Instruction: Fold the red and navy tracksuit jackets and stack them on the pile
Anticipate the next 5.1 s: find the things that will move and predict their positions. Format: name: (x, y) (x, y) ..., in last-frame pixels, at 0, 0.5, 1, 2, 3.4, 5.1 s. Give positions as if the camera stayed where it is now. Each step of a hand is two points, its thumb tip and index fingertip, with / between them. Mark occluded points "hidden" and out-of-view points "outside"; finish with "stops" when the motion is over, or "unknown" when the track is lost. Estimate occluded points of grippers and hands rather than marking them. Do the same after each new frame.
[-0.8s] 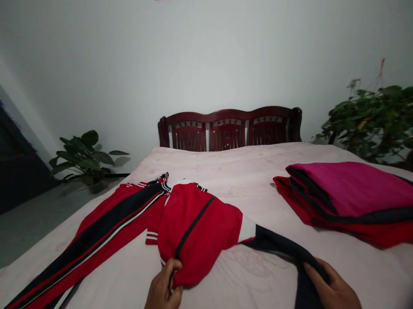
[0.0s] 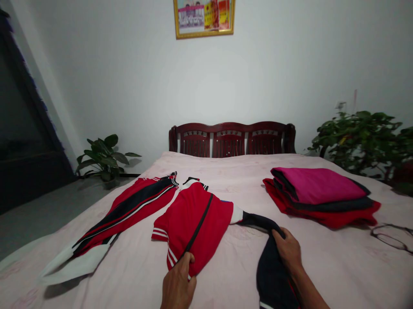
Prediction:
red and navy tracksuit jacket with blue badge: (197, 225) (198, 227) (198, 227) (193, 226) (196, 232) (209, 245)
left hand: (186, 279)/(193, 262) (190, 284)/(196, 268) (190, 284)/(196, 268) (167, 263)/(167, 255) (182, 263)/(187, 267) unknown
right hand: (274, 228)/(273, 227) (273, 229)/(272, 228) (272, 228)/(272, 229) (275, 229)/(274, 228) (274, 229)/(274, 229) (232, 248)/(220, 234)

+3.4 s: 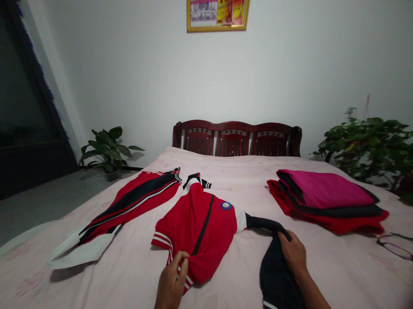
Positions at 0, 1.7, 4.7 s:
red and navy tracksuit jacket with blue badge: (200, 227) (214, 241) (225, 229)
right hand: (279, 230)/(279, 230) (238, 246)/(225, 231) (268, 223)/(273, 215)

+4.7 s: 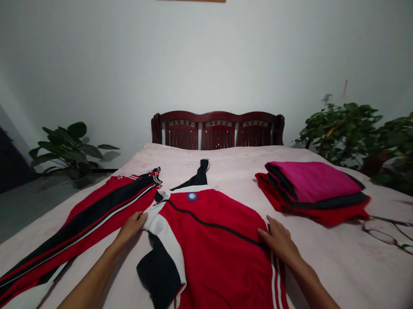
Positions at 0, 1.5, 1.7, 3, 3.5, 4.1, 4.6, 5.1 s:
red and navy tracksuit jacket with blue badge: (213, 239) (241, 238) (242, 240) (232, 239) (232, 240) (229, 232) (232, 239) (234, 239)

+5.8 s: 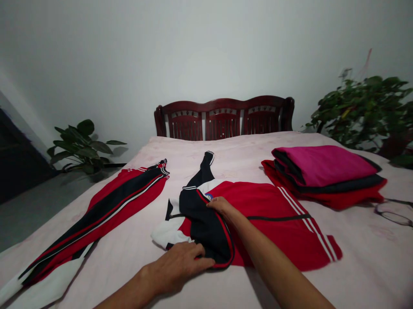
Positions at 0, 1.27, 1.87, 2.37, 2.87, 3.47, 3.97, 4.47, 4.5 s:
red and navy tracksuit jacket with blue badge: (245, 221) (239, 222) (238, 223) (237, 223) (237, 223) (237, 224) (234, 223) (212, 239) (212, 239)
left hand: (192, 267)/(217, 261) (161, 240)/(173, 227) (163, 239)/(176, 231) (164, 238)/(175, 231) (164, 239)/(175, 231) (160, 236)/(167, 228) (179, 216)/(173, 207) (140, 225)/(141, 218) (142, 221)/(143, 214)

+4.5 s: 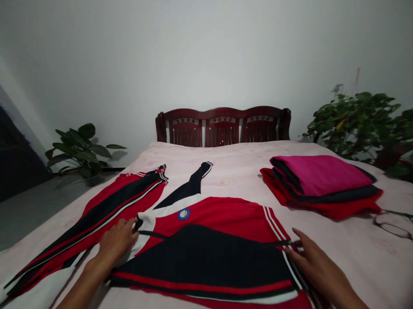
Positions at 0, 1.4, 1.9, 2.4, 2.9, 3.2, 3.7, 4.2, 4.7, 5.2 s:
red and navy tracksuit jacket with blue badge: (210, 249) (209, 234) (201, 247) (204, 241) (204, 243) (208, 241) (205, 240) (207, 247) (209, 249) (209, 249)
left hand: (138, 228)/(139, 220) (186, 190)/(182, 189) (174, 210)/(172, 213) (179, 176)/(179, 178) (175, 200)/(175, 207) (194, 196)/(195, 190) (183, 210)/(195, 196) (179, 208)/(178, 210) (177, 241)/(175, 248) (173, 217)/(175, 213)
right hand: (285, 243)/(287, 229) (239, 208)/(239, 203) (242, 214)/(245, 218) (257, 215)/(251, 212) (258, 235)/(247, 230) (234, 213)/(232, 215) (213, 187)/(212, 185) (244, 200)/(242, 196) (245, 243)/(249, 247) (252, 232)/(247, 221)

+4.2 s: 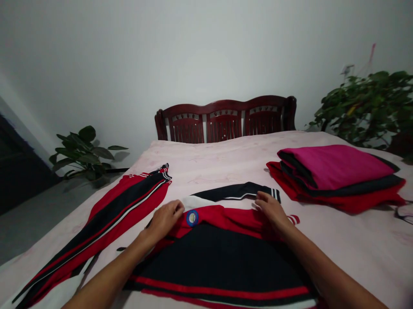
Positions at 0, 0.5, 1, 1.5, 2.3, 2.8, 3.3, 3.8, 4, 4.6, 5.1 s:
red and navy tracksuit jacket with blue badge: (216, 249) (219, 252) (218, 252) (217, 253) (217, 250) (218, 247) (214, 247) (218, 256) (219, 257) (220, 261) (221, 264)
left hand: (184, 210)/(183, 212) (184, 245)/(183, 252) (179, 219)/(180, 215) (169, 212)/(177, 212) (174, 213)/(182, 214) (190, 201)/(191, 200) (177, 207)/(180, 206) (165, 216)/(169, 215) (164, 215)/(167, 214) (160, 220)/(163, 219) (155, 229)/(163, 228)
right hand: (252, 198)/(250, 194) (256, 244)/(260, 247) (263, 232)/(257, 221) (275, 233)/(262, 229) (259, 241)/(249, 235) (258, 213)/(249, 204) (234, 194)/(229, 193) (271, 222)/(262, 217) (267, 228)/(245, 212) (290, 223)/(288, 223) (305, 243)/(289, 234)

